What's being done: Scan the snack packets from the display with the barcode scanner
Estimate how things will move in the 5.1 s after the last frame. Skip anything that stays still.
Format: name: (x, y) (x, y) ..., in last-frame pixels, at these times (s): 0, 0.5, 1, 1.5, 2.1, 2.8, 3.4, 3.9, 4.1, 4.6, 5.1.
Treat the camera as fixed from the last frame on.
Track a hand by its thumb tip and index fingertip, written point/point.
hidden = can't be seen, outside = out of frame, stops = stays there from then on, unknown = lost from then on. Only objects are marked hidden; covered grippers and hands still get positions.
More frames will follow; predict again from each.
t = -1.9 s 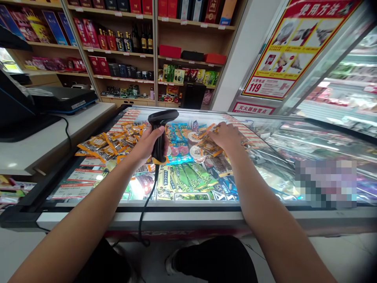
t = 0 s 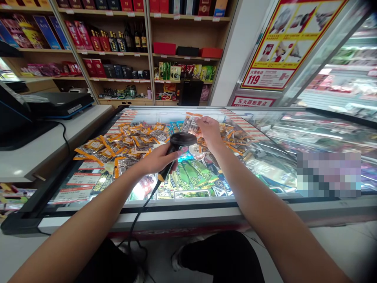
black barcode scanner: (176, 149) (175, 148) (145, 123) (147, 122) (167, 141) (144, 123) (144, 125) (157, 134) (157, 134) (141, 122) (136, 120)
orange-edged snack packet: (192, 123) (193, 122) (195, 132) hidden hidden hidden hidden hidden hidden hidden hidden
orange-edged snack packet: hidden hidden (162, 151) (163, 149) (189, 120) (193, 139) hidden hidden hidden hidden hidden
orange-edged snack packet: hidden hidden hidden hidden hidden hidden (164, 135) (184, 123) (184, 123) (195, 132) hidden
left hand: (186, 151)/(178, 160) (183, 151)/(175, 160) (154, 120)/(149, 126) (154, 119)/(149, 126) (175, 140)/(171, 153) (152, 118)/(149, 125) (151, 120)/(148, 125) (166, 131)/(162, 140) (167, 131)/(162, 141) (148, 117)/(145, 125) (142, 112)/(142, 121)
right hand: (194, 118)/(198, 123) (196, 117)/(198, 122) (195, 131)/(194, 123) (165, 151)/(162, 146) (192, 114)/(184, 118) (194, 135)/(197, 130) (161, 141)/(164, 134) (175, 127)/(181, 123) (176, 126)/(183, 123) (190, 131)/(202, 120) unknown

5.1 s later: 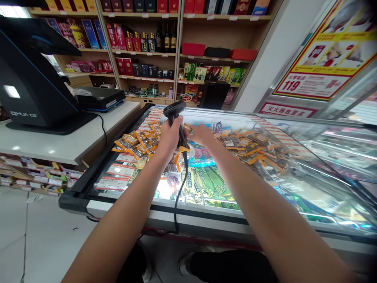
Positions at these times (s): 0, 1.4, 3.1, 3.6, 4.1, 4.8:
black barcode scanner: (176, 120) (201, 141) (188, 127) (205, 143) (196, 132) (192, 131)
orange-edged snack packet: hidden (222, 138) (210, 154) (210, 154) (210, 154) hidden
orange-edged snack packet: hidden hidden hidden (217, 118) (214, 134) (212, 140)
left hand: (185, 113)/(182, 122) (210, 139)/(203, 152) (197, 122)/(190, 131) (216, 141)/(204, 152) (206, 129)/(199, 138) (201, 126)/(193, 133)

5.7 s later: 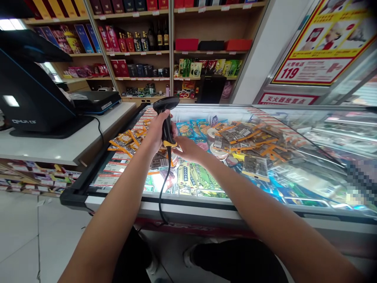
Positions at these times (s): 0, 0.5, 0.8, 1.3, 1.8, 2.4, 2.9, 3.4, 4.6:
black barcode scanner: (166, 116) (172, 120) (185, 129) (182, 127) (166, 117) (168, 117) (185, 129) (187, 132) (167, 116)
orange-edged snack packet: hidden (196, 124) (207, 119) (203, 119) (210, 133) hidden hidden hidden hidden
left hand: (171, 105)/(170, 118) (180, 113)/(177, 123) (193, 126)/(187, 137) (189, 123)/(186, 132) (171, 106)/(171, 120) (173, 106)/(172, 119) (192, 130)/(185, 134) (194, 132)/(189, 137) (173, 110)/(170, 119)
right hand: (171, 149)/(168, 139) (198, 124)/(192, 125) (206, 119)/(203, 121) (204, 122)/(200, 121) (204, 140)/(211, 133) (176, 145)/(169, 143) (213, 114)/(216, 123) (213, 116)/(215, 123) (195, 127)/(197, 128)

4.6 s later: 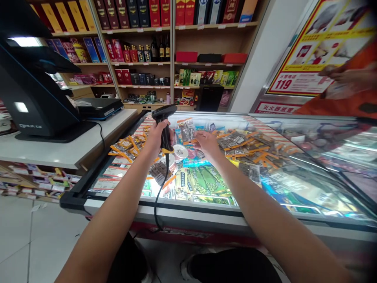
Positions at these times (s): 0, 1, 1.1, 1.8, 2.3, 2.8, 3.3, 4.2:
black barcode scanner: (165, 123) (186, 140) (179, 134) (160, 122) (177, 132) (182, 137) (167, 126) (150, 118)
orange-edged snack packet: (187, 131) (204, 124) (203, 131) hidden hidden hidden hidden hidden
orange-edged snack packet: (159, 172) (159, 172) (159, 172) (158, 170) (199, 133) (202, 134) (215, 138) hidden
left hand: (170, 119)/(168, 126) (192, 143)/(186, 146) (188, 135)/(181, 138) (166, 114)/(163, 124) (185, 132)/(179, 135) (191, 138)/(185, 142) (175, 121)/(170, 127) (154, 108)/(154, 119)
right hand: (192, 133)/(194, 135) (205, 129)/(207, 131) (209, 129)/(209, 131) (156, 178)/(158, 166) (197, 131)/(199, 131) (199, 130)/(202, 131) (218, 136)/(226, 127) (165, 147)/(165, 144)

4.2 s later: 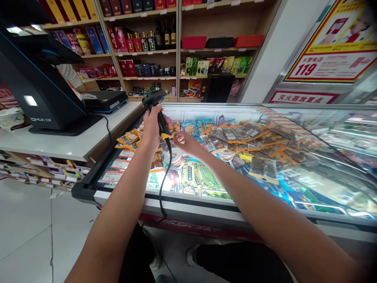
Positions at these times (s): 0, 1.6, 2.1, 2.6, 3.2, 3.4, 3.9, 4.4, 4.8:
black barcode scanner: (157, 109) (153, 110) (161, 111) (192, 129) (199, 140) (196, 136) (172, 118) (135, 119) (162, 128)
orange-edged snack packet: hidden hidden hidden (212, 118) (220, 112) (219, 120) hidden hidden hidden
orange-edged snack packet: hidden hidden hidden hidden hidden hidden hidden (169, 138) (193, 127)
left hand: (161, 98)/(161, 111) (161, 106)/(158, 110) (168, 107)/(166, 112) (199, 132)/(191, 135) (206, 142)/(197, 147) (204, 140)/(195, 143) (176, 115)/(176, 120) (138, 113)/(140, 120) (168, 129)/(164, 131)
right hand: (172, 140)/(172, 137) (182, 130)/(181, 121) (165, 130)/(166, 130) (215, 112)/(210, 114) (218, 109)/(213, 111) (215, 121)/(223, 119) (189, 131)/(190, 121) (170, 144)/(170, 133) (194, 122)/(198, 132)

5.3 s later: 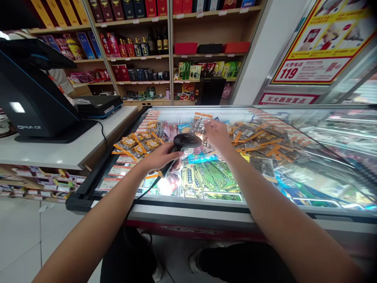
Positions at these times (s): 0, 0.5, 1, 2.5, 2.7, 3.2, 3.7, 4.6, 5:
black barcode scanner: (180, 148) (155, 128) (142, 122) (167, 138) (152, 128) (132, 122) (145, 126) (145, 125) (118, 118)
orange-edged snack packet: (201, 125) (203, 138) hidden hidden hidden hidden hidden hidden hidden
orange-edged snack packet: hidden hidden (157, 166) hidden (198, 135) hidden hidden hidden hidden
orange-edged snack packet: hidden hidden hidden hidden hidden (152, 144) (181, 130) (196, 126) hidden
left hand: (186, 155)/(178, 159) (157, 127)/(157, 136) (143, 116)/(147, 130) (171, 135)/(170, 144) (157, 125)/(157, 131) (134, 115)/(138, 123) (150, 121)/(151, 131) (148, 120)/(150, 129) (119, 110)/(124, 120)
right hand: (204, 120)/(210, 131) (203, 132)/(205, 127) (149, 171)/(152, 165) unknown

